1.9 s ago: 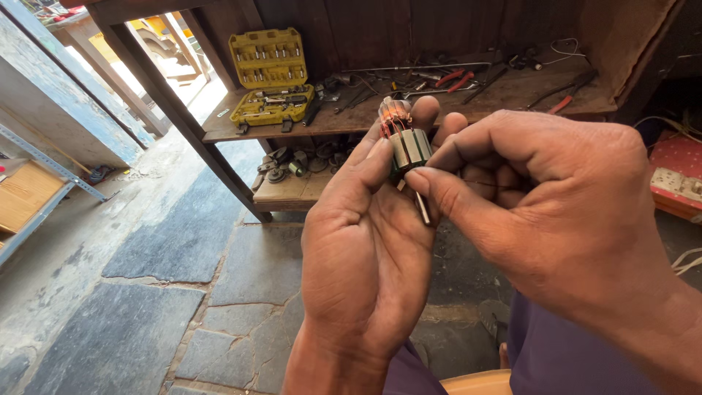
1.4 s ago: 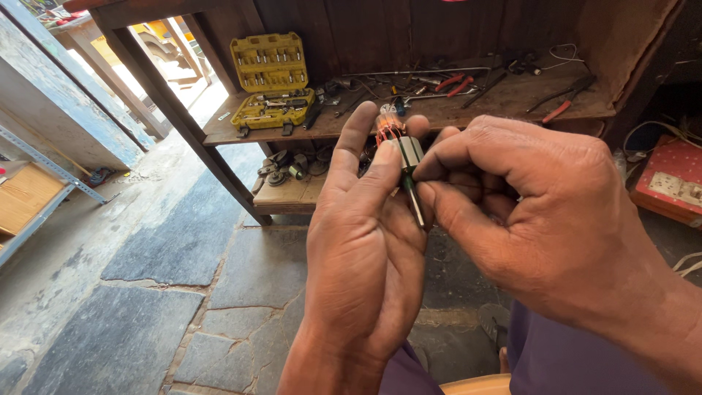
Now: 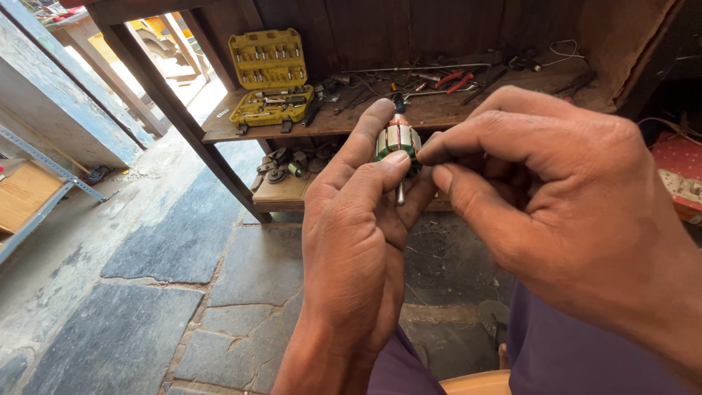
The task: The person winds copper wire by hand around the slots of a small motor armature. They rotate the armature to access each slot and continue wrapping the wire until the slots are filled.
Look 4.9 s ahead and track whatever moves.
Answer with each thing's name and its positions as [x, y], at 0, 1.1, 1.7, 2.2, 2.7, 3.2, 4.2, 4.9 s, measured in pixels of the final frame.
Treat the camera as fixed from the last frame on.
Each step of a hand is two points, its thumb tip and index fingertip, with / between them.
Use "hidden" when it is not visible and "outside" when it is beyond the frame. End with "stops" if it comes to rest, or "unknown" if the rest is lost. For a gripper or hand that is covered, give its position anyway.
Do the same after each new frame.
small motor armature: [398, 143] [420, 150] [427, 153] [425, 156] [427, 163] [431, 167] [436, 159] [441, 170]
bundle of copper wire: hidden [499, 236] [516, 235] [504, 247] [506, 245] [512, 240] [544, 219] [544, 212]
left hand: [390, 161]/[388, 110] [419, 167]/[424, 113] [437, 162]/[435, 105] [417, 169]/[440, 115] [424, 174]/[450, 128] [422, 178]/[453, 132] [420, 182]/[452, 112] [458, 188]/[451, 141]
right hand: [447, 178]/[436, 161] [450, 140]/[453, 126] [455, 137]/[458, 117] [457, 135]/[460, 115] [458, 144]/[455, 123] [462, 136]/[467, 103] [474, 113]/[484, 70] [483, 130]/[492, 98]

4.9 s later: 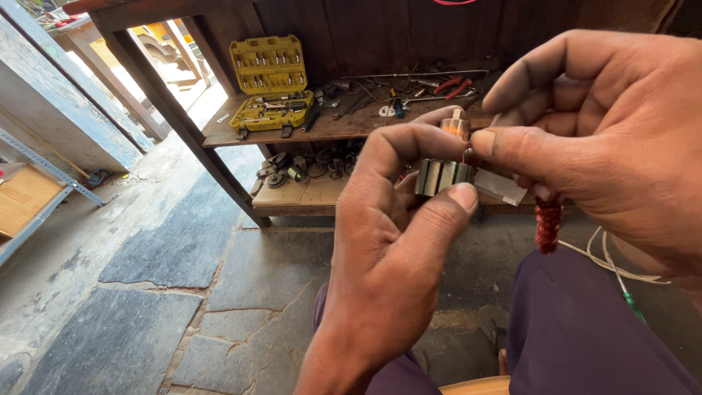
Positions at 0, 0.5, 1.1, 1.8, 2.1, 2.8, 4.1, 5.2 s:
small motor armature: [445, 176] [417, 166] [392, 162] [387, 150] [390, 146] [424, 174] [407, 152] [422, 161]
bundle of copper wire: [547, 217] [536, 171] [454, 259] [499, 230] [504, 214] [535, 167] [534, 163] [538, 208]
left hand: [462, 194]/[455, 146] [411, 172]/[392, 94] [366, 169]/[370, 102] [365, 152]/[325, 100] [361, 144]/[370, 101] [401, 166]/[432, 124] [428, 178]/[413, 113] [419, 171]/[440, 123]
right hand: [487, 136]/[496, 104] [454, 155]/[454, 135] [449, 189]/[423, 160] [426, 210]/[421, 177] [427, 206]/[414, 180] [447, 158]/[446, 146] [443, 155]/[449, 139] [462, 136]/[461, 120]

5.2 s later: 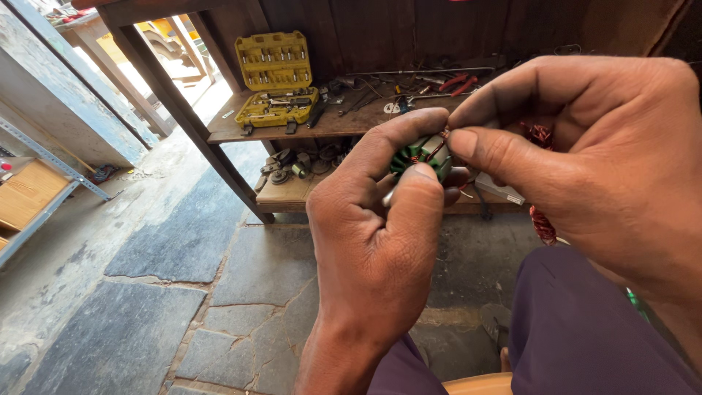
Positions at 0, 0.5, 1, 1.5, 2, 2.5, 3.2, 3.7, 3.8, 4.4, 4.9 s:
small motor armature: [424, 156] [434, 152] [439, 159] [436, 161] [438, 159] [432, 162] [419, 169] [409, 171] [402, 169] [390, 167] [398, 163]
bundle of copper wire: [540, 203] [550, 126] [560, 185] [550, 113] [554, 113] [562, 194] [514, 155] [525, 265] [522, 290] [459, 284] [471, 260]
left hand: [421, 166]/[442, 118] [423, 164]/[446, 108] [416, 189]/[449, 126] [408, 175]/[444, 116] [451, 161]/[451, 122] [433, 166]/[434, 124] [415, 167]/[395, 114] [382, 169]/[372, 117] [376, 167]/[369, 118] [322, 154]/[360, 111] [317, 146]/[392, 118]
right hand: [464, 132]/[464, 115] [474, 111]/[480, 94] [490, 98]/[505, 79] [489, 98]/[508, 76] [491, 96]/[511, 72] [480, 107]/[489, 93] [454, 142]/[450, 125] [436, 175]/[431, 150] [428, 196]/[423, 169] [417, 232]/[420, 203] [426, 208]/[416, 201]

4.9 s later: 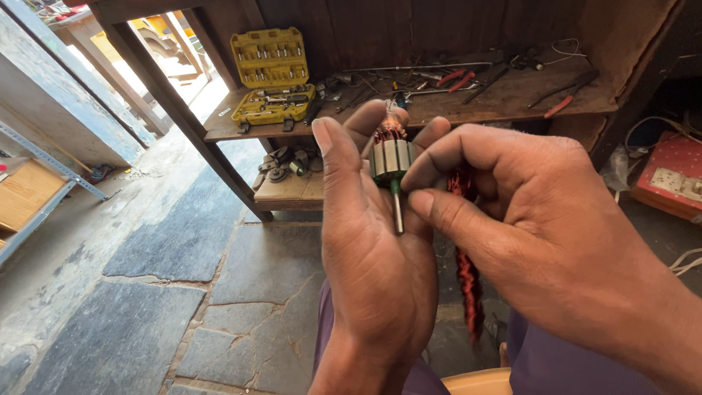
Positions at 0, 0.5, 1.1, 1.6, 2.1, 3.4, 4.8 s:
small motor armature: [392, 159] [420, 151] [442, 154] [446, 155] [449, 156] [454, 144] [422, 131]
bundle of copper wire: [465, 255] [460, 211] [518, 222] [511, 220] [533, 186] [574, 141] [506, 149]
left hand: [309, 142]/[385, 114] [387, 152]/[427, 101] [457, 186]/[466, 107] [453, 180]/[463, 107] [443, 177]/[468, 108] [444, 187]/[466, 85] [408, 158]/[415, 70]
right hand: [420, 204]/[410, 196] [434, 168]/[440, 136] [491, 142]/[472, 138] [493, 150]/[479, 140] [501, 131]/[485, 88] [524, 95]/[524, 40] [455, 115]/[491, 80]

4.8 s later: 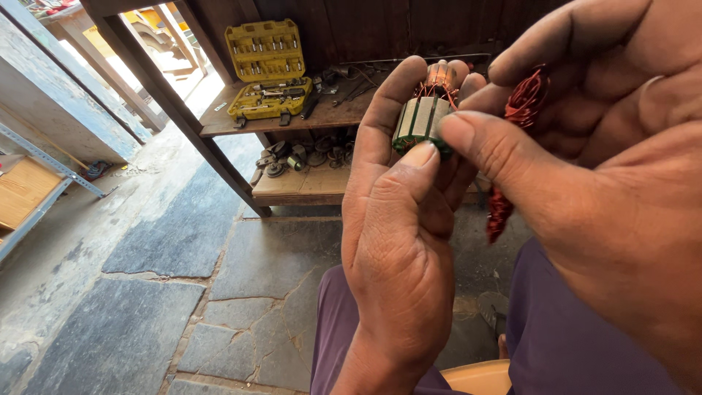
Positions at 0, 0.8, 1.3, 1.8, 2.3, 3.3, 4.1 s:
small motor armature: [426, 124] [413, 120] [417, 124] [421, 126] [421, 122] [429, 132] [463, 142]
bundle of copper wire: [513, 143] [472, 172] [461, 193] [475, 150] [485, 180] [495, 164] [538, 148]
left hand: [411, 152]/[418, 60] [397, 156]/[404, 58] [381, 132]/[413, 78] [388, 139]/[406, 71] [432, 141]/[433, 70] [451, 153]/[438, 85] [474, 159]/[471, 101]
right hand: [460, 107]/[498, 69] [449, 163]/[459, 124] [428, 187]/[447, 131] [442, 151]/[465, 104] [463, 148]/[476, 91] [484, 113]/[499, 69] [502, 94]/[489, 53]

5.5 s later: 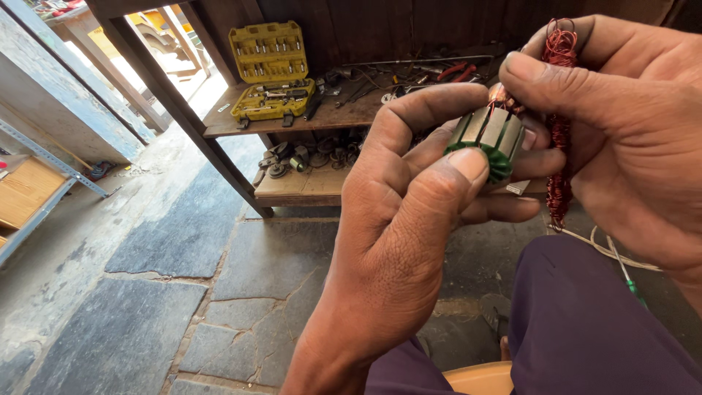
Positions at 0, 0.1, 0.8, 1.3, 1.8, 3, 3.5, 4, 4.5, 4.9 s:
small motor armature: [486, 140] [488, 140] [458, 112] [451, 103] [431, 105] [418, 97] [414, 100] [430, 102] [441, 120] [458, 125]
bundle of copper wire: [558, 129] [563, 127] [558, 89] [542, 67] [541, 117] [527, 145] [486, 124] [515, 80] [513, 105] [542, 83]
left hand: [463, 149]/[478, 87] [457, 158]/[469, 100] [435, 129]/[435, 76] [421, 133]/[424, 74] [404, 135]/[402, 74] [400, 129]/[386, 72] [403, 128]/[395, 63] [444, 134]/[422, 65] [453, 137]/[438, 77] [463, 136]/[460, 88]
right hand: [533, 59]/[519, 77] [534, 64]/[527, 75] [512, 63]/[533, 46] [492, 74]/[531, 23] [487, 103]/[534, 57] [496, 140]/[479, 135] [451, 148]/[446, 129] [467, 102]/[465, 92] [482, 113]/[470, 92] [502, 81]/[504, 83]

